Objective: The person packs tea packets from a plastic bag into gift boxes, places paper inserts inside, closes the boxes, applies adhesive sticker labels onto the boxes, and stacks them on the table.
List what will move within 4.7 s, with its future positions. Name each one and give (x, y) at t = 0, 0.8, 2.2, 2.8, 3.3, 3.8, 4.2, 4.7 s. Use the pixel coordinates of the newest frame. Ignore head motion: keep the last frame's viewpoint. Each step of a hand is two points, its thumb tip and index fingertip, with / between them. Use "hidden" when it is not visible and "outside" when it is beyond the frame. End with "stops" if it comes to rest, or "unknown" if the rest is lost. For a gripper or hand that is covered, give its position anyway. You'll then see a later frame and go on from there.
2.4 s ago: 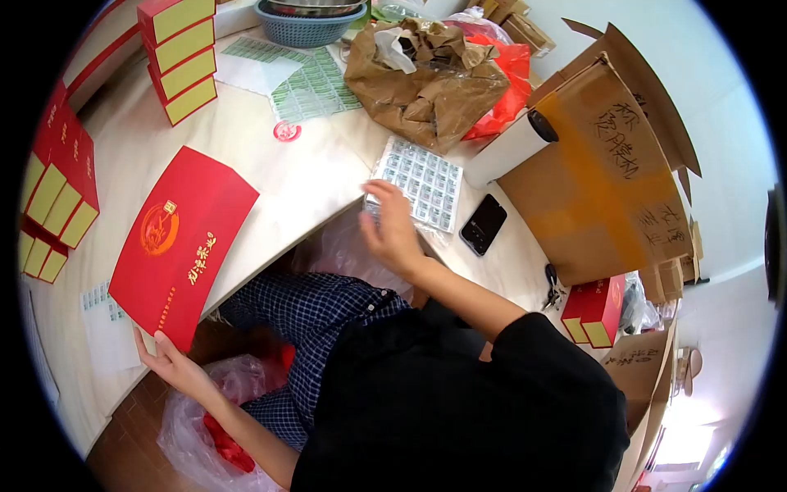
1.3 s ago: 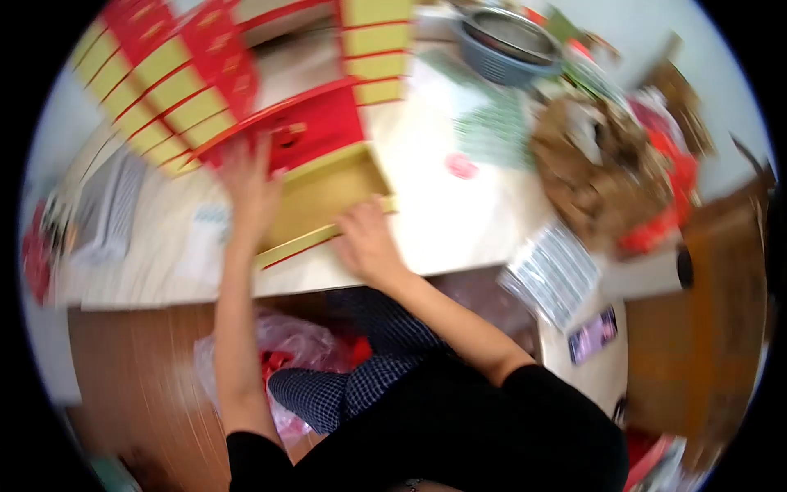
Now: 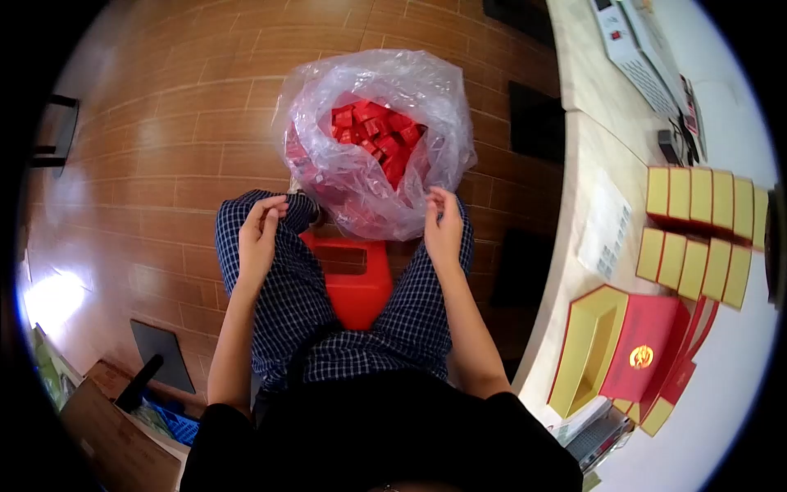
large clear plastic bag of red tea packets: (375, 141) (367, 131) (359, 149) stops
bunch of red tea packets: hidden hidden (349, 135) (337, 114) (333, 109) (344, 113) stops
left hand: (274, 209)/(282, 199) (329, 124)/(331, 118) (361, 122)/(335, 122) (344, 123)/(343, 120) (338, 101)/(331, 113) (355, 105)/(339, 119) (353, 118)/(339, 122) (358, 111)/(331, 114)
right hand: (425, 205)/(433, 192) (351, 201)/(345, 192) (355, 152)/(366, 146) (359, 121)/(355, 130) (366, 135)/(384, 130) (358, 132)/(358, 141) (397, 145)/(394, 141) (368, 127)/(364, 131)

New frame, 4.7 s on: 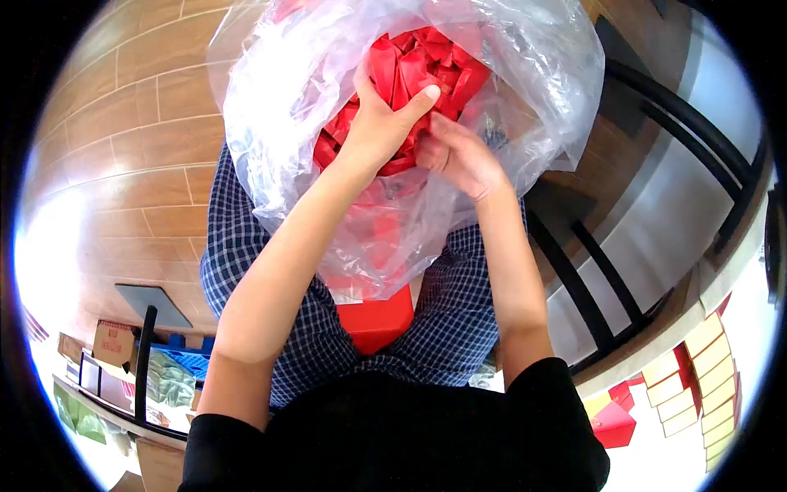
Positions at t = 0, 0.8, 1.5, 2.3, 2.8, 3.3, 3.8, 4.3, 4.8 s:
bunch of red tea packets: (396, 76) (374, 74) (437, 117) (391, 81) (385, 75) (463, 221) (417, 388) (429, 423) (401, 412)
left hand: (430, 89)/(363, 61) (402, 80)/(354, 70) (459, 115)/(422, 101) (427, 96)/(360, 69) (422, 87)/(353, 65) (495, 268)/(455, 185) (437, 425)/(422, 358) (443, 452)/(435, 435) (412, 431)/(416, 414)
right hand: (439, 113)/(428, 113) (378, 84)/(415, 53) (477, 106)/(456, 79) (457, 73)/(459, 60) (419, 104)/(432, 95) (519, 232)/(502, 203) (402, 437)/(414, 441) (449, 450)/(476, 427) (427, 435)/(434, 412)

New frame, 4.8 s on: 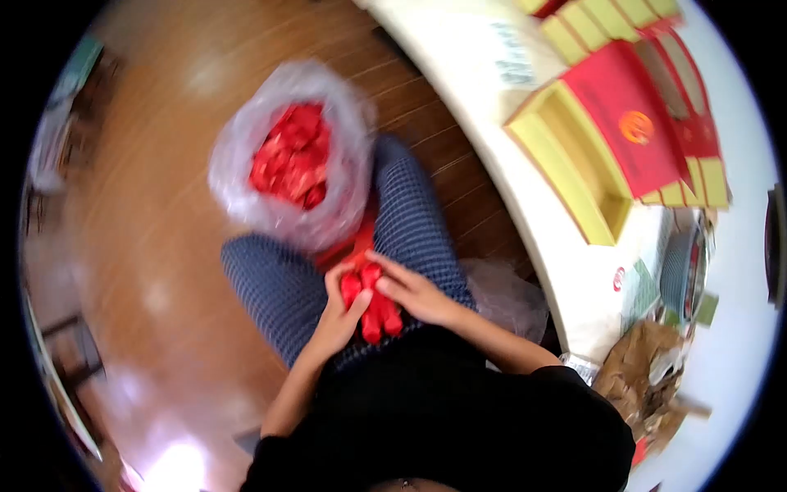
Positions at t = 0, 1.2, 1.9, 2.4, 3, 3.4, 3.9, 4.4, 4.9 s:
red and gold gift box with hinged lid: (596, 145) (596, 145) (596, 145) (597, 142) (566, 117) (526, 72) stops
bunch of red tea packets: (371, 299) (546, 129) (533, 134) (536, 136) (546, 130) hidden hidden hidden hidden
left hand: (365, 291)/(350, 263) (581, 91)/(563, 87) (557, 107)/(550, 79) (555, 139)/(536, 109) (417, 116)/(422, 110) (226, 139)/(235, 131) (238, 140)/(249, 136) (262, 135)/(261, 150) (252, 140)/(250, 154)
right hand: (379, 283)/(370, 253) (583, 113)/(572, 112) (551, 125)/(570, 128) (560, 126)/(556, 127) (577, 128)/(588, 117) (302, 146)/(298, 137) (304, 184)/(304, 176) (279, 151)/(276, 155) (323, 185)/(321, 172)

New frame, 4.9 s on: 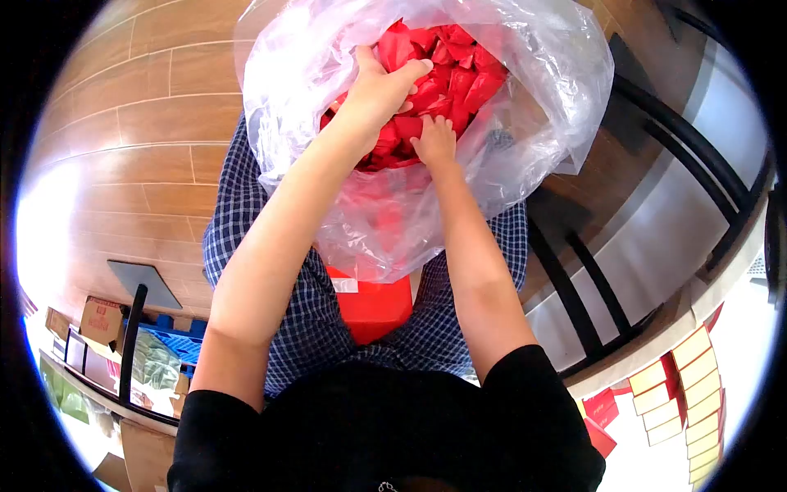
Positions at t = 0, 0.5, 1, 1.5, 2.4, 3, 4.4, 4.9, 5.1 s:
bunch of red tea packets: (397, 52) (423, 77) (404, 52) (405, 48) (424, 53) (431, 55) (412, 423) (392, 424) (392, 421)
left hand: (433, 65)/(388, 49) (453, 89)/(394, 55) (440, 59)/(389, 42) (438, 59)/(389, 39) (441, 70)/(394, 38) (453, 80)/(403, 37) (424, 432)/(418, 399) (403, 428)/(399, 398) (398, 424)/(398, 398)
right hand: (411, 141)/(425, 118) (455, 73)/(431, 88) (379, 149)/(388, 129) (377, 163)/(388, 144) (435, 81)/(461, 48) (432, 141)/(432, 132) (442, 417)/(457, 404) (412, 428)/(421, 405) (414, 427)/(416, 400)

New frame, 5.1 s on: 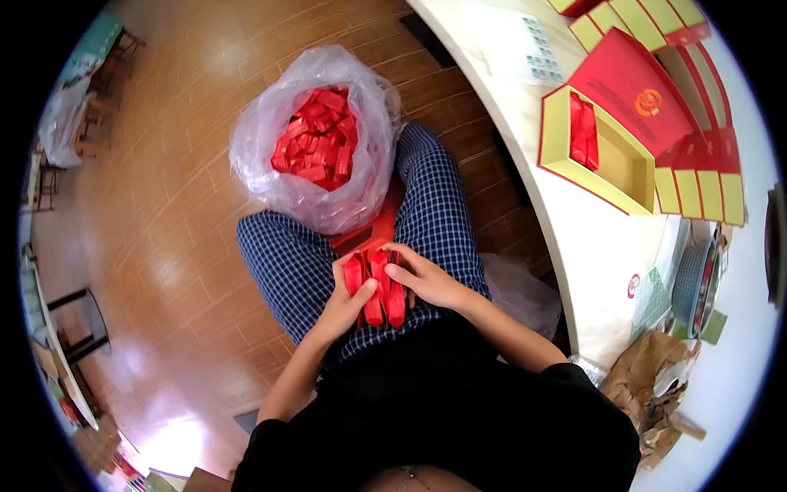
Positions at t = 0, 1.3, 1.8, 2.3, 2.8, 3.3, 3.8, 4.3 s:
red and gold gift box with hinged lid: (615, 129) (615, 129) (615, 129) (615, 129) (617, 132) (594, 121) (600, 107) (600, 107)
bunch of red tea packets: (375, 287) (645, 156) (620, 160) (607, 161) (604, 148) (588, 140) hidden hidden
left hand: (374, 278)/(357, 249) (657, 127)/(642, 109) (629, 129)/(615, 115) (610, 135)/(616, 114) (604, 203)/(618, 139) (395, 125)/(395, 108) (263, 116)/(265, 113) (277, 107)/(281, 109)
right hand: (387, 268)/(381, 246) (670, 136)/(653, 123) (638, 134)/(619, 128) (615, 138)/(622, 142) (614, 145)/(614, 140) (613, 127)/(607, 115) (328, 114)/(330, 110) (303, 117)/(310, 104)

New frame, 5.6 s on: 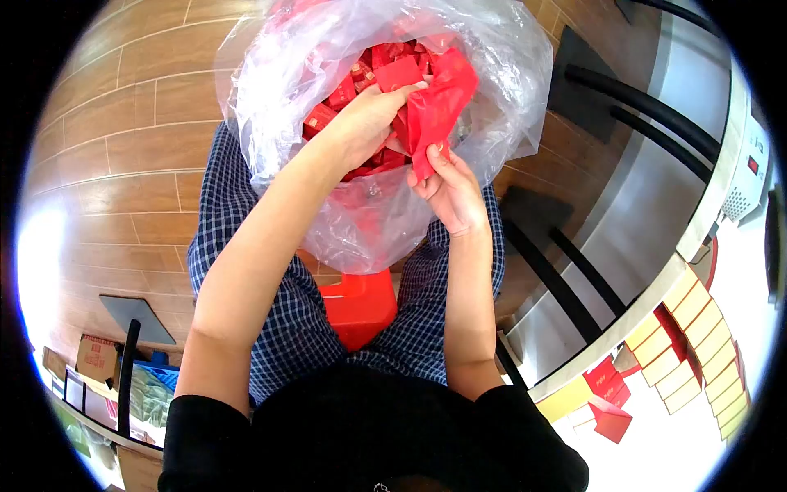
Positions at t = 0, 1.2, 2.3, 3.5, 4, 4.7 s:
bunch of red tea packets: (430, 105) (435, 85) (422, 112) (365, 69) (431, 124) (436, 123)
left hand: (423, 79)/(435, 88) (466, 107)/(420, 38) (455, 118)/(414, 91) (395, 71)/(352, 68) (442, 94)/(442, 105) (455, 150)/(426, 72)
right hand: (437, 146)/(418, 143) (450, 124)/(442, 112) (423, 146)/(436, 132) (427, 86)/(423, 86) (429, 134)/(505, 85) (470, 97)/(469, 84)

